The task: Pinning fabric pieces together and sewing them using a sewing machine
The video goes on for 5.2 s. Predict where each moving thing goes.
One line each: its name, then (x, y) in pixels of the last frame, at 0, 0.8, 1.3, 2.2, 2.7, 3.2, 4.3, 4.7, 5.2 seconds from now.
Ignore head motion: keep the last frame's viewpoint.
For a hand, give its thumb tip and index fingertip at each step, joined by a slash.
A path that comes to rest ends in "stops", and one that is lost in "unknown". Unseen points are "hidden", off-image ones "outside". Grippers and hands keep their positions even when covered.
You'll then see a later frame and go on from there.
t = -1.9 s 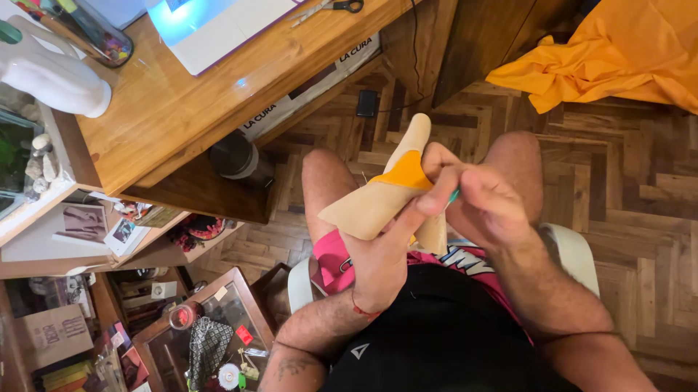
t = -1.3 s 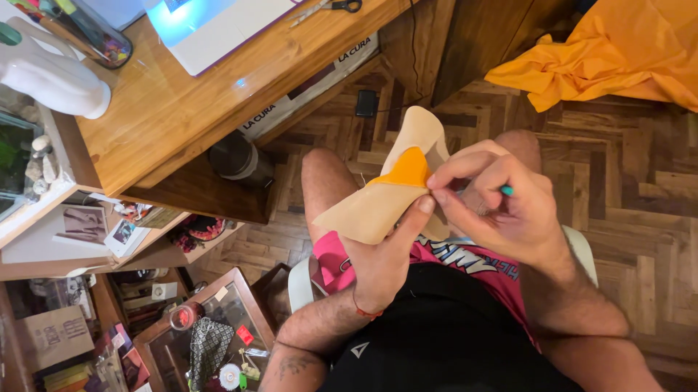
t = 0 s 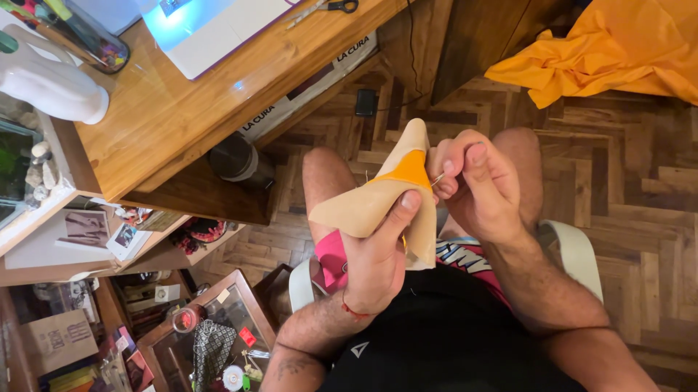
teal seam ripper: (447, 172) (443, 184) (494, 162) (438, 166) (439, 173) (439, 170) (432, 183) (431, 174) (428, 167)
right hand: (479, 148)/(449, 174) (465, 153)/(441, 193) (523, 140)/(473, 174) (465, 145)/(442, 161) (464, 147)/(443, 166) (470, 148)/(448, 164) (451, 151)/(433, 181) (444, 155)/(421, 175) (441, 150)/(419, 164)

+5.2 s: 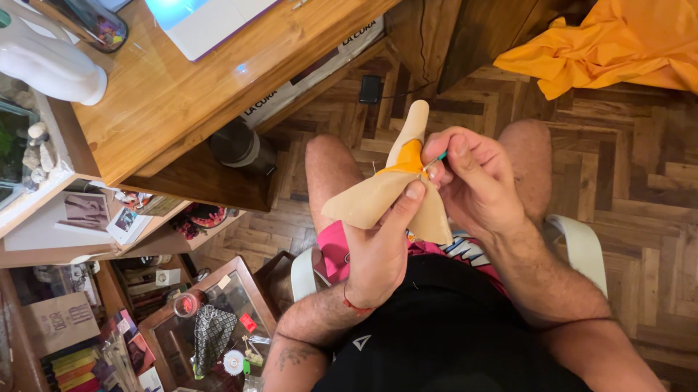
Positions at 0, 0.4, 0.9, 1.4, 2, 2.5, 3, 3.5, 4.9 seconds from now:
beige and orange fabric piece: (400, 175) (398, 171) (404, 169) (409, 171) (405, 170) (418, 204) (473, 271) (466, 257) (448, 209)
teal seam ripper: (440, 158) (461, 171) (497, 194) (551, 153) (500, 199) (513, 208) (639, 235) (607, 220) (570, 234)
left hand: (422, 186)/(411, 173) (414, 183)/(401, 174) (426, 187)/(414, 169) (422, 183)/(418, 169) (432, 189)/(424, 172) (452, 227)/(447, 202) (475, 283)/(472, 261) (461, 254)/(455, 244) (433, 225)/(438, 203)
right hand: (455, 140)/(431, 155) (501, 116)/(475, 149) (441, 175)/(495, 200) (537, 139)/(539, 166) (446, 189)/(496, 202) (479, 197)/(511, 229) (554, 237)/(610, 254) (494, 219)/(574, 231) (485, 225)/(539, 248)

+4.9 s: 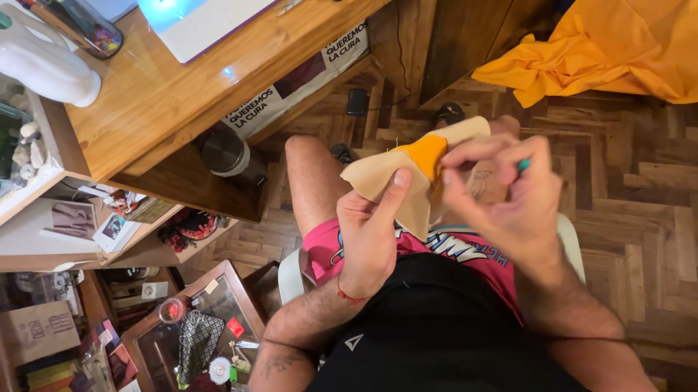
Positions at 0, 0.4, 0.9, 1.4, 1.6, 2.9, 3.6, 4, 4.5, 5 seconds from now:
beige and orange fabric piece: (417, 162) (403, 158) (412, 160) (412, 166) (398, 162) (400, 164) (399, 165) (399, 166) (398, 162) (404, 156)
teal seam ripper: (522, 166) (486, 175) (518, 140) (464, 143) (452, 146) (453, 153) (455, 156) (453, 157) (461, 166) (515, 120)
right hand: (450, 171)/(495, 179) (428, 168)/(474, 182) (471, 142)/(497, 149) (478, 131)/(453, 150) (465, 136)/(443, 156) (469, 146)/(446, 168) (473, 150)/(447, 169) (469, 149)/(444, 170) (470, 156)/(444, 192) (510, 120)/(487, 156)

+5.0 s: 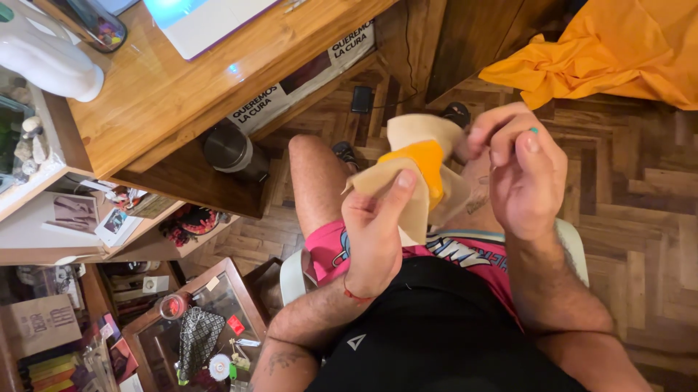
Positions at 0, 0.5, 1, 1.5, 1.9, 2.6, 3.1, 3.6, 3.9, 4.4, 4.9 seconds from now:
beige and orange fabric piece: (412, 164) (407, 151) (404, 160) (392, 154) (393, 153) (395, 153) (385, 156) (386, 150) (381, 147) (387, 144) (379, 146)
teal seam ripper: (529, 134) (491, 188) (517, 152) (480, 193) (480, 176) (524, 139) (474, 161) (481, 147) (524, 127) (452, 151) (502, 96)
left hand: (409, 174)/(404, 162) (409, 172)/(403, 158) (413, 178)/(398, 160) (413, 160)/(394, 149) (418, 163)/(397, 151) (409, 162)/(391, 149) (420, 166)/(400, 152) (381, 153)/(372, 148) (378, 154)/(378, 138) (391, 151)/(389, 138) (363, 141)/(368, 138)
right hand: (523, 135)/(498, 169) (421, 178)/(476, 204) (448, 135)/(492, 167) (414, 171)/(461, 205) (419, 157)/(462, 191) (457, 128)/(499, 154) (415, 152)/(457, 178) (430, 135)/(465, 159) (462, 131)/(503, 140) (406, 142)/(436, 164) (452, 100)/(486, 113)

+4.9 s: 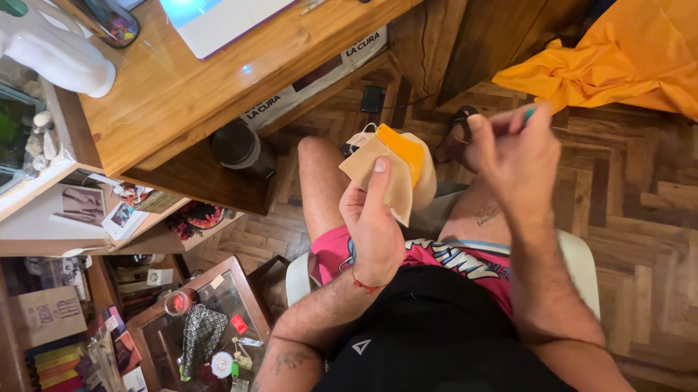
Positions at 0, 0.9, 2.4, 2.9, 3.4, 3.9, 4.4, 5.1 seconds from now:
beige and orange fabric piece: (397, 161) (393, 150) (411, 175) (393, 168) stops
teal seam ripper: (528, 114) (458, 155) (497, 93) (437, 138) (434, 140) (432, 142) (432, 153) (434, 154)
left hand: (382, 156)/(386, 152) (391, 149)/(395, 147) (396, 154)/(403, 152) (390, 156)/(403, 166) (386, 154)/(401, 175) (385, 157)/(400, 181) (377, 157)/(391, 189) (380, 162)/(396, 190)
right hand: (475, 116)/(510, 130) (410, 151)/(443, 171) (518, 78)/(480, 117) (457, 126)/(429, 133) (453, 132)/(426, 142) (451, 136)/(424, 145) (447, 149)/(424, 150) (447, 152)/(428, 154)

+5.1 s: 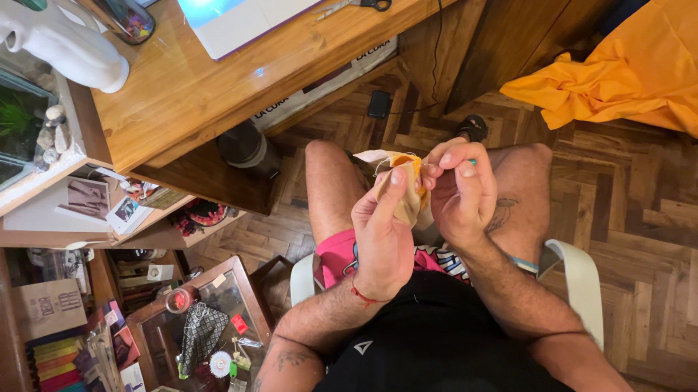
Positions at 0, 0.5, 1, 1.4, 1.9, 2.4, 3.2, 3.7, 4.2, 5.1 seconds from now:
beige and orange fabric piece: (407, 180) (408, 180) (407, 181) (403, 178) (405, 170) (418, 179) (431, 186) (434, 175) (439, 187) (483, 209)
teal seam ripper: (452, 167) (453, 167) (445, 163) (433, 160) (436, 135) (542, 86) (467, 142) (555, 73) (553, 153) (544, 146)
left hand: (400, 173)/(414, 201) (402, 173)/(414, 205) (401, 173)/(417, 190) (401, 168)/(417, 180) (410, 164)/(416, 175) (406, 167)/(412, 184) (424, 172)/(431, 177) (420, 168)/(426, 162) (430, 177)/(435, 165) (475, 187)/(471, 171)
right hand: (465, 165)/(446, 165) (467, 167)/(447, 167) (459, 163)/(442, 167) (446, 162)/(420, 155) (450, 138)/(429, 126) (579, 77)/(552, 81) (485, 139)/(473, 152) (535, 73)/(552, 90) (488, 170)/(536, 176) (506, 173)/(535, 163)

